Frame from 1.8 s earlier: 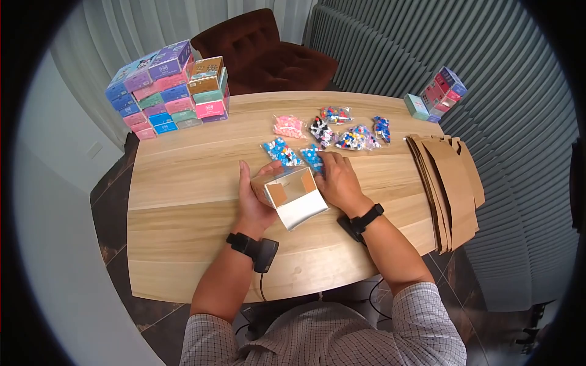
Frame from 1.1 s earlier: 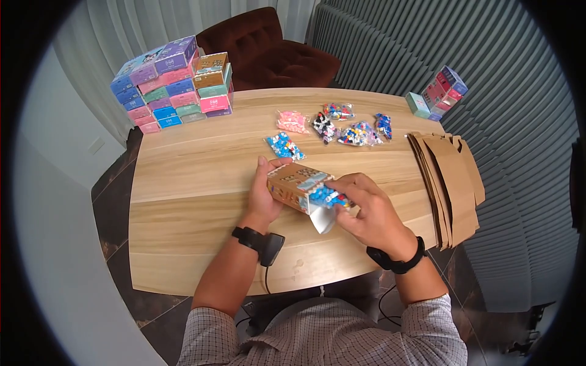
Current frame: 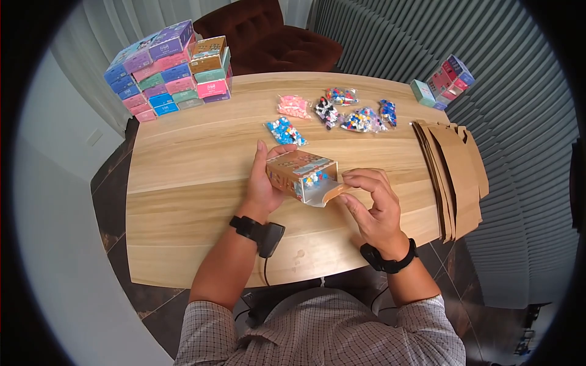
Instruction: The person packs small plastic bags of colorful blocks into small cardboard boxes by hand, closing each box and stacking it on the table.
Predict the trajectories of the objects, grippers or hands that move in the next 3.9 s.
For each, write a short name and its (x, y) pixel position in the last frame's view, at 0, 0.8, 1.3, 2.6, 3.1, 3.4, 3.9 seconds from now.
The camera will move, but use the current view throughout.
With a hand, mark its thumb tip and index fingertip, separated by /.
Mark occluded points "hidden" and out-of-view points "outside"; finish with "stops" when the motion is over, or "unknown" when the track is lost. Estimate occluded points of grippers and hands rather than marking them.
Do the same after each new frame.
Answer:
brown printed cardboard box: (301, 175) (307, 184) (308, 181) (209, 39) stops
left hand: (255, 141)/(292, 147) (270, 145)/(303, 154) (267, 145)/(299, 148) (259, 145)/(279, 151) (260, 144)/(278, 152) (263, 145)/(279, 152) (267, 150)/(276, 158)
right hand: (341, 198)/(346, 180) (332, 198)/(336, 181) (341, 183)/(333, 178) (210, 44)/(222, 45) (311, 51)/(321, 43) (385, 85)/(393, 84) (424, 100)/(430, 94)

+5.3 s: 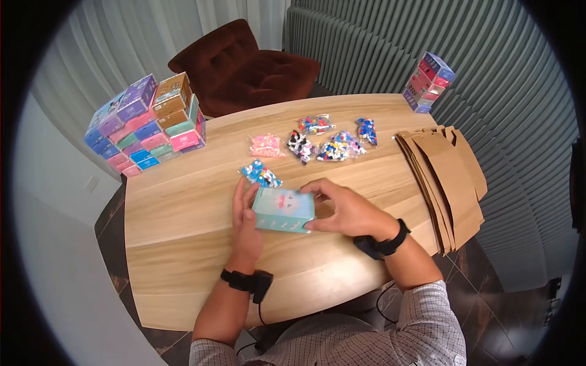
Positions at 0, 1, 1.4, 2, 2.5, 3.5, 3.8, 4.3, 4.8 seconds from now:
mint green cardboard box: (284, 210) (273, 208) (274, 212) (265, 210) (269, 218) (265, 212) (271, 217) (269, 213) (272, 219)
bag of white, blue and yellow blocks: (334, 150) (334, 150) (334, 150) (334, 150) (325, 155) (305, 235) (298, 222) stops
left hand: (245, 207)/(246, 180) (228, 199)/(254, 188) (227, 198)/(258, 189) (218, 196)/(253, 192) (221, 195)/(260, 191) (219, 196)/(254, 186) (224, 197)/(261, 189) (222, 197)/(257, 187) (228, 197)/(265, 190)
right hand: (309, 223)/(307, 187) (303, 226)/(301, 195) (300, 224)/(301, 202) (307, 206)/(308, 191) (335, 165)/(337, 146) (314, 249)/(313, 226) (306, 235)/(309, 216) (310, 230)/(312, 214) (295, 233)/(301, 216)

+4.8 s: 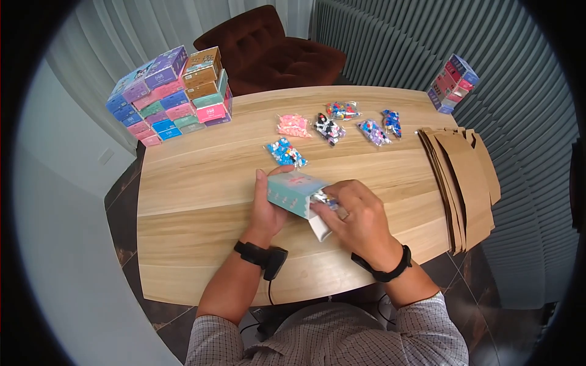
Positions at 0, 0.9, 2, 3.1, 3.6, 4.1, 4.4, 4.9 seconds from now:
mint green cardboard box: (297, 194) (294, 192) (304, 202) (310, 208) (309, 204) (297, 193) (245, 98) (204, 55)
bag of white, blue and yellow blocks: (323, 199) (300, 193) hidden hidden hidden hidden hidden hidden
left hand: (253, 169)/(291, 167) (249, 168)/(289, 167) (261, 169)/(301, 173) (269, 172)/(306, 177) (264, 172)/(301, 174) (248, 170)/(289, 160) (249, 170)/(287, 167) (262, 170)/(289, 175)
right hand: (321, 208)/(328, 191) (345, 213)/(339, 197) (331, 216)/(335, 202) (330, 221)/(335, 208) (333, 215)/(336, 196) (320, 217)/(312, 185) (272, 126)/(263, 90) (208, 68)/(204, 54)

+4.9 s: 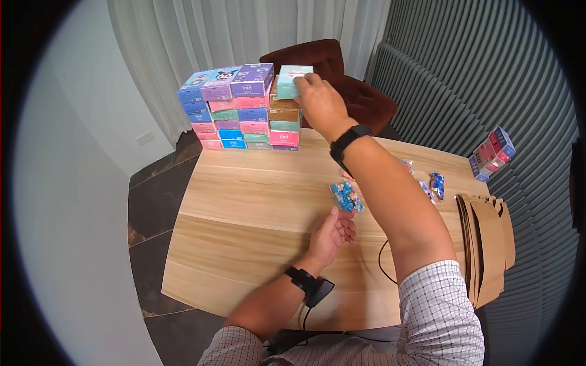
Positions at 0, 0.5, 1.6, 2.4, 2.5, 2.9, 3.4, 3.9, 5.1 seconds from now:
purple cardboard box: (505, 140) (505, 140) (505, 140) (502, 139) (500, 139) (493, 135) (492, 138) (491, 136) (430, 247)
hot pink cardboard box: (498, 148) (498, 148) (498, 148) (495, 146) (494, 146) (485, 144) stops
stack of pink and purple boxes: (487, 160) (487, 160) (486, 160) (484, 159) (482, 159) (471, 159) (463, 162) stops
left hand: (330, 208)/(352, 217) (330, 209)/(349, 217) (334, 217)/(342, 223) (331, 222)/(337, 227) (334, 222)/(340, 226) (340, 221)/(344, 227) (346, 221)/(349, 227) (348, 222)/(352, 227) (332, 212)/(351, 211)
right hand: (300, 97)/(299, 82) (311, 106)/(312, 82) (477, 178)/(485, 181) (473, 176)/(476, 171) (471, 178)/(472, 171) (460, 177)/(465, 162) (455, 179)/(460, 167) (482, 138)/(501, 139) (391, 257)/(400, 235)

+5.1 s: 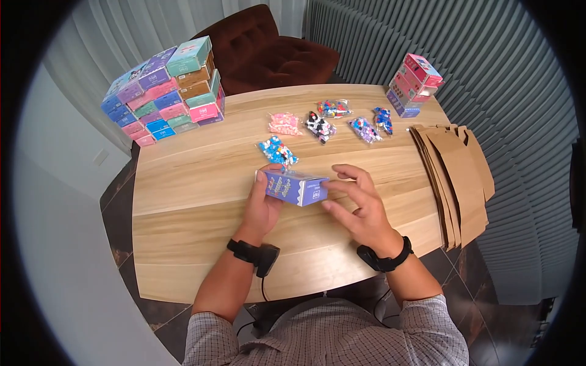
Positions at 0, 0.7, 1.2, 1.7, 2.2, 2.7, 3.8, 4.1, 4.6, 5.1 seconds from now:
purple cardboard box: (296, 188) (273, 194) (256, 186) (259, 189) (258, 188) (262, 188) (267, 190) (261, 195) (262, 194) (267, 194)
bag of light blue blocks: (277, 153) (277, 153) (276, 151) (278, 150) (304, 166) (305, 196) (280, 188) (286, 190) (290, 191) hidden
left hand: (254, 171)/(278, 166) (239, 167)/(270, 168) (226, 168)/(257, 160) (228, 166)/(258, 154) (227, 165)/(260, 154) (233, 164)/(265, 154) (240, 164)/(273, 161) (241, 164)/(274, 161) (242, 164)/(276, 161) (246, 165)/(280, 163)
right hand: (327, 206)/(329, 179) (299, 225)/(304, 211) (287, 170)/(286, 147) (286, 175)/(285, 161) (307, 174)/(313, 165) (310, 206)/(311, 187) (314, 219)/(297, 200) (301, 228)/(297, 214) (294, 225)/(297, 210) (300, 209)/(301, 198)

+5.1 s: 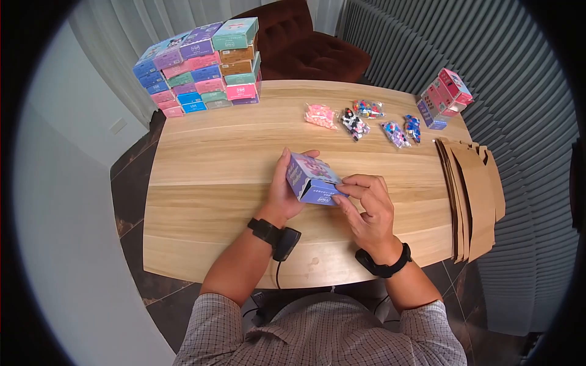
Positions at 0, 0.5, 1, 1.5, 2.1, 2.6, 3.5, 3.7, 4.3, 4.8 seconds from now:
purple cardboard box: (313, 178) (313, 182) (317, 185) (315, 179) (286, 81) (278, 84) stops
hot pink cardboard box: (456, 86) (456, 86) (456, 86) (456, 86) (456, 86) (456, 86) (455, 80) (455, 82) (321, 168) (317, 170)
left hand: (283, 149)/(316, 152) (284, 150)/(318, 154) (289, 150)/(321, 157) (281, 150)/(314, 154) (278, 149)/(308, 152) (282, 153)/(306, 156) (293, 156)/(309, 157) (294, 156)/(309, 157) (285, 153)/(294, 138) (275, 149)/(305, 147)
right hand: (337, 199)/(341, 188) (336, 203)/(340, 196) (337, 200)/(343, 189) (333, 205)/(335, 176) (301, 94)/(297, 77) (286, 97)/(283, 92) (448, 87)/(472, 83) (452, 92)/(471, 89) (334, 183)/(347, 152) (337, 195)/(348, 181)

